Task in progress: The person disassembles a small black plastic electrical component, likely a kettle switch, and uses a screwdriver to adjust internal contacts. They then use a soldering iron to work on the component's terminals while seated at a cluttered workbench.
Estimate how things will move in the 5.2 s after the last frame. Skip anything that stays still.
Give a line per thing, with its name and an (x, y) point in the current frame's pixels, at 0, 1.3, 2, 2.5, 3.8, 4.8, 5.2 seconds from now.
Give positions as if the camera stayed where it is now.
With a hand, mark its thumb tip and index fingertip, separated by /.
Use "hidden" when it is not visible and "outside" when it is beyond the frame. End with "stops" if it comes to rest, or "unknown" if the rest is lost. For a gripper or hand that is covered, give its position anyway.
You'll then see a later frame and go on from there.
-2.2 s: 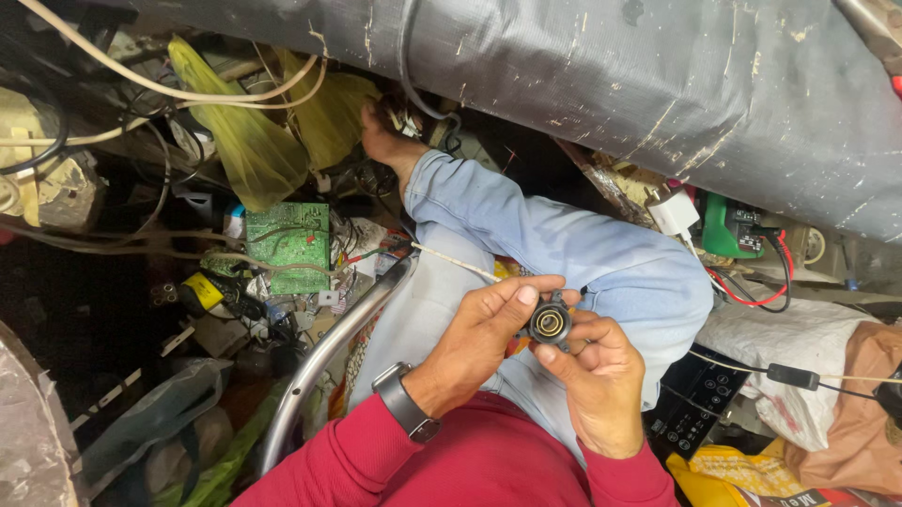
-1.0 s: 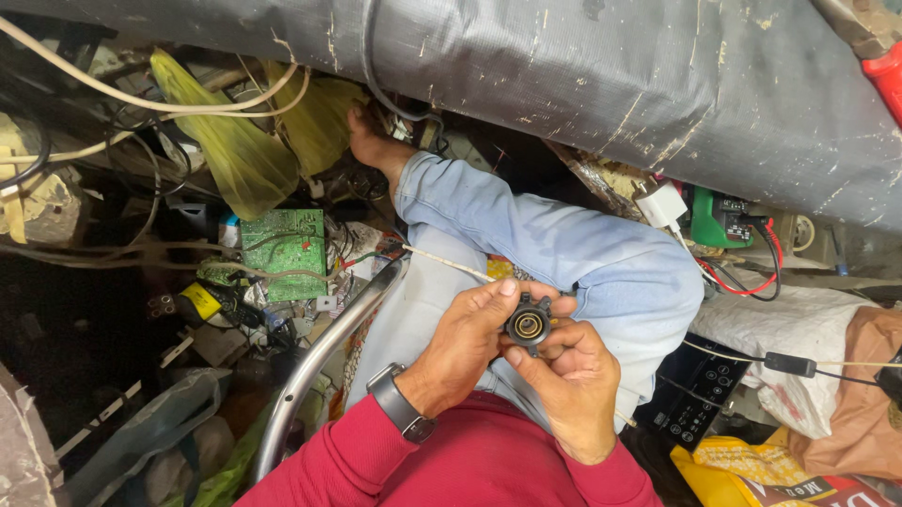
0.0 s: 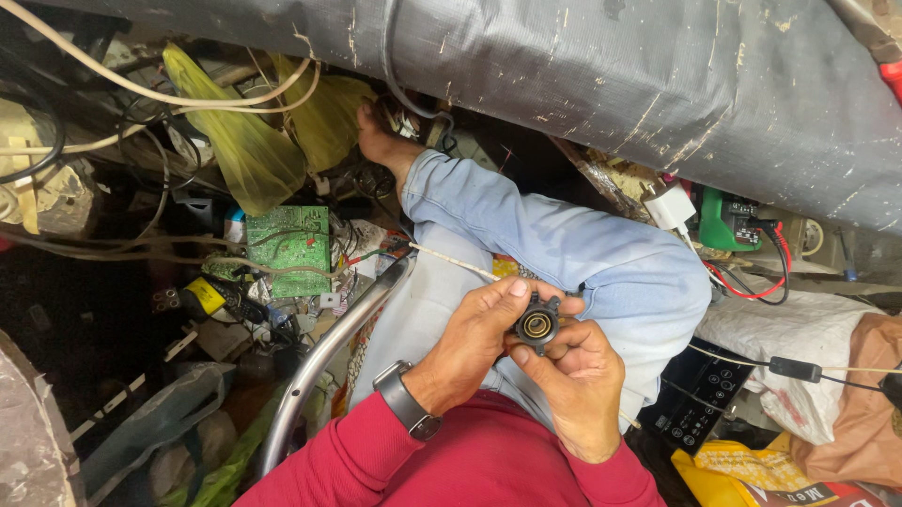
black plastic kettle connector: (536, 324) (559, 320) (562, 325) (556, 324) (542, 324) (547, 318) (527, 299)
left hand: (519, 278)/(560, 301) (539, 304)/(561, 285) (543, 309)/(568, 295) (528, 299)/(562, 298) (536, 341)/(570, 288) (537, 342)/(572, 288) (512, 260)/(551, 259)
right hand: (524, 352)/(547, 342) (585, 331)/(562, 328) (588, 331)/(568, 336) (582, 338)/(546, 328) (550, 356)/(525, 340) (550, 357)/(528, 338) (609, 346)/(581, 350)

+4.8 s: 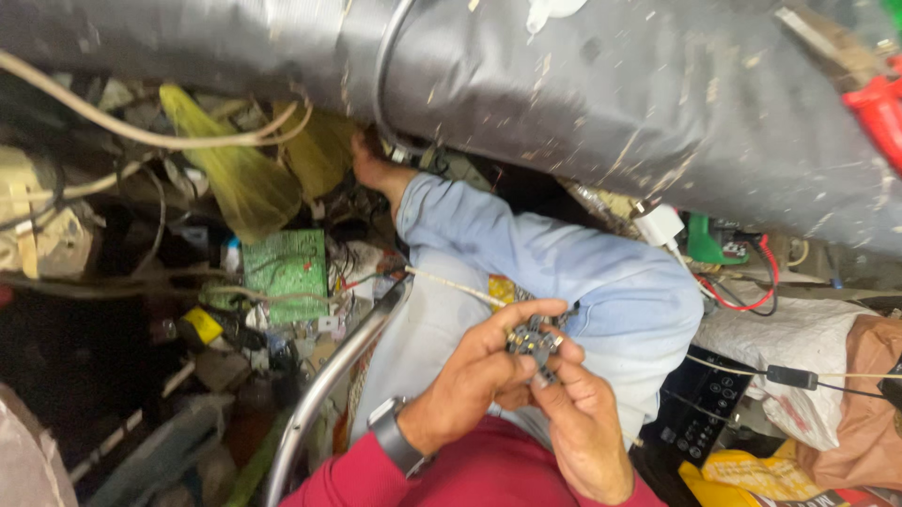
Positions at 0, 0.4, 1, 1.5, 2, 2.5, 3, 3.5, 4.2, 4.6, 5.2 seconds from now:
black plastic kettle connector: (534, 342) (512, 328) (524, 351) (488, 357) (751, 295) (864, 293) (793, 307) (803, 293) outside outside outside
gray workbench cover: (550, 99) (550, 99) (550, 99) (550, 99) (613, 117) (608, 102) (694, 95) (732, 126) (574, 138) stops
left hand: (524, 369)/(557, 313) (495, 292)/(535, 287) (548, 343)/(547, 326) (521, 362)/(511, 332) (858, 297)/(796, 311) outside outside/(856, 265) outside/(865, 245) outside outside outside
right hand: (539, 380)/(518, 361) (596, 368)/(569, 372) (542, 297)/(552, 283) (499, 263)/(519, 253) (481, 284)/(492, 260) (844, 375)/(862, 375) outside (767, 300)/(804, 252) outside outside outside

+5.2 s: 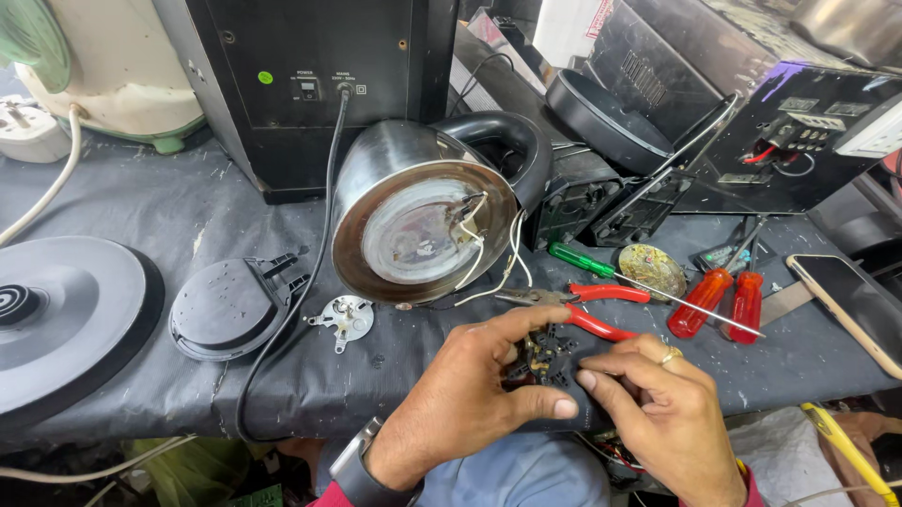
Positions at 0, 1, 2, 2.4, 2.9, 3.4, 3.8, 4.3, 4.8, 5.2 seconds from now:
black plastic kettle connector: (543, 361) (518, 359) (507, 365) stops
thin metal blade: (581, 361) (547, 348) (524, 349) (523, 352) (521, 358) (520, 364) (517, 360) (518, 357) stops
left hand: (573, 416)/(562, 319) (521, 400)/(517, 315) (530, 397)/(504, 349) (531, 402)/(504, 351) (530, 409)/(501, 358) (531, 419)/(500, 369) (526, 417)/(499, 366) stops
right hand: (592, 377)/(587, 362) (554, 358)/(576, 338) (539, 359)/(540, 338) (535, 362)/(537, 340) (553, 382)/(527, 352) (542, 377)/(532, 355) (534, 372)/(528, 353) (533, 364)/(529, 349) (538, 381)/(527, 361) (539, 366)/(535, 349)

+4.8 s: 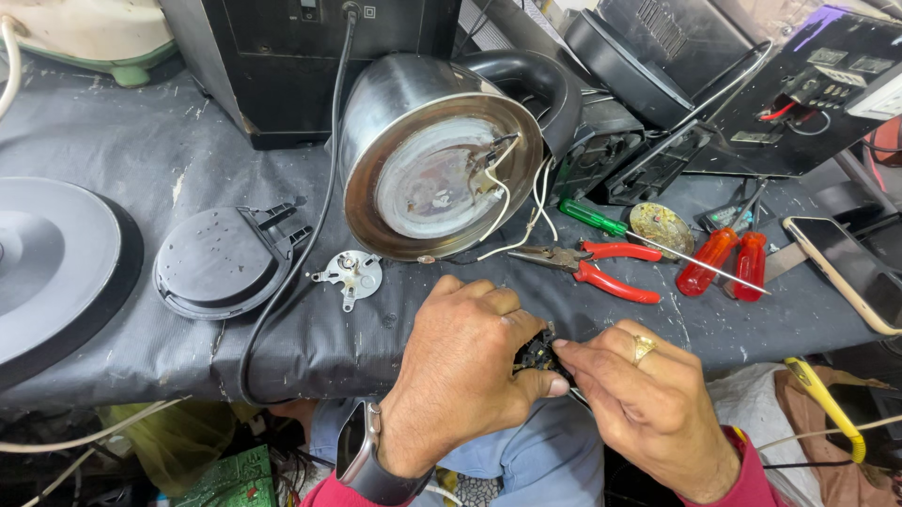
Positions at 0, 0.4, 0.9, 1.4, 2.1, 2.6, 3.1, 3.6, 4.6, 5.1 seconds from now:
right hand: (572, 364)/(565, 345) (574, 349)/(574, 332) (581, 368)/(571, 346) (578, 364)/(574, 344) (586, 376)/(571, 350) (582, 379)/(570, 351) (587, 379)/(574, 351) (589, 365)/(583, 341) (574, 361)/(574, 342) (582, 378)/(561, 350)

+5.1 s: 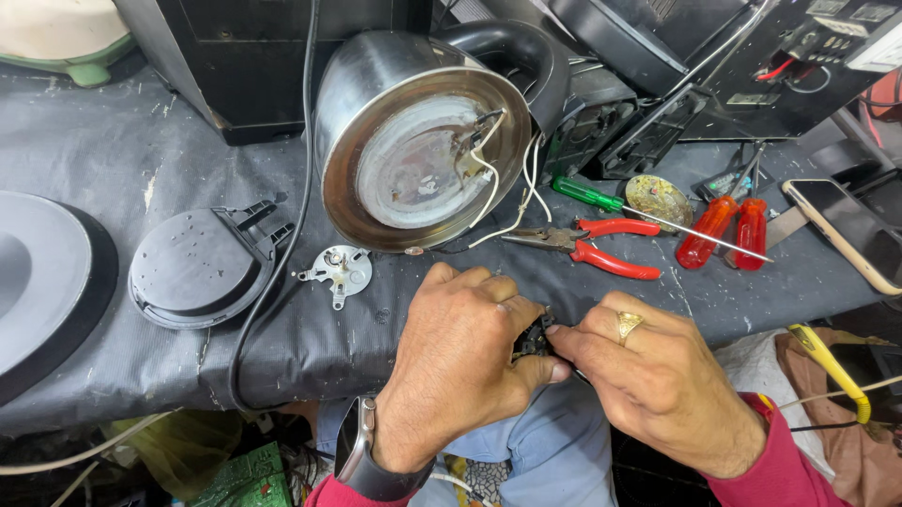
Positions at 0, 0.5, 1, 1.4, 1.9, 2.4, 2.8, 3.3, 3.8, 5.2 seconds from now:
black plastic kettle connector: (533, 339) (536, 341) (543, 339) (548, 347) (554, 348) (549, 356) (550, 351) (552, 351) (554, 349) (585, 335)
thin metal blade: (553, 333) (557, 333) (560, 333) (568, 322) (567, 331) hidden hidden hidden (566, 328) (664, 350)
left hand: (564, 387)/(528, 338) (566, 389)/(528, 335) (563, 387)/(547, 283) (565, 379)/(548, 302) (548, 376)/(549, 307) (539, 372)/(556, 318) (537, 372)/(549, 320) (539, 368)/(553, 316) (541, 372)/(558, 313) (556, 314)/(591, 300)
right hand: (581, 359)/(557, 334) (574, 348)/(568, 328) (578, 345)/(573, 326) (586, 337)/(586, 316) (592, 343)/(589, 324) (594, 344)/(581, 325) (585, 337)/(581, 323) (588, 337)/(580, 322) (594, 333)/(581, 318) (688, 372)/(683, 345)

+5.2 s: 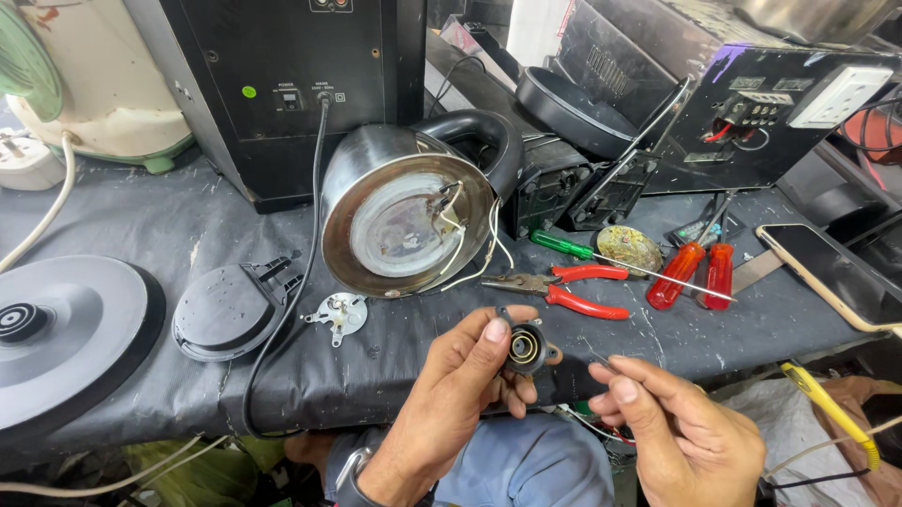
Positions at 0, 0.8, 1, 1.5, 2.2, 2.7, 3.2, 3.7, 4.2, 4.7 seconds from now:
black plastic kettle connector: (524, 346) outside outside outside stops
thin metal blade: (603, 363) outside outside outside outside outside outside outside stops
left hand: (495, 327)/(535, 320) outside/(581, 500) outside outside outside stops
right hand: (623, 382)/(620, 359) outside outside outside outside outside outside outside outside outside

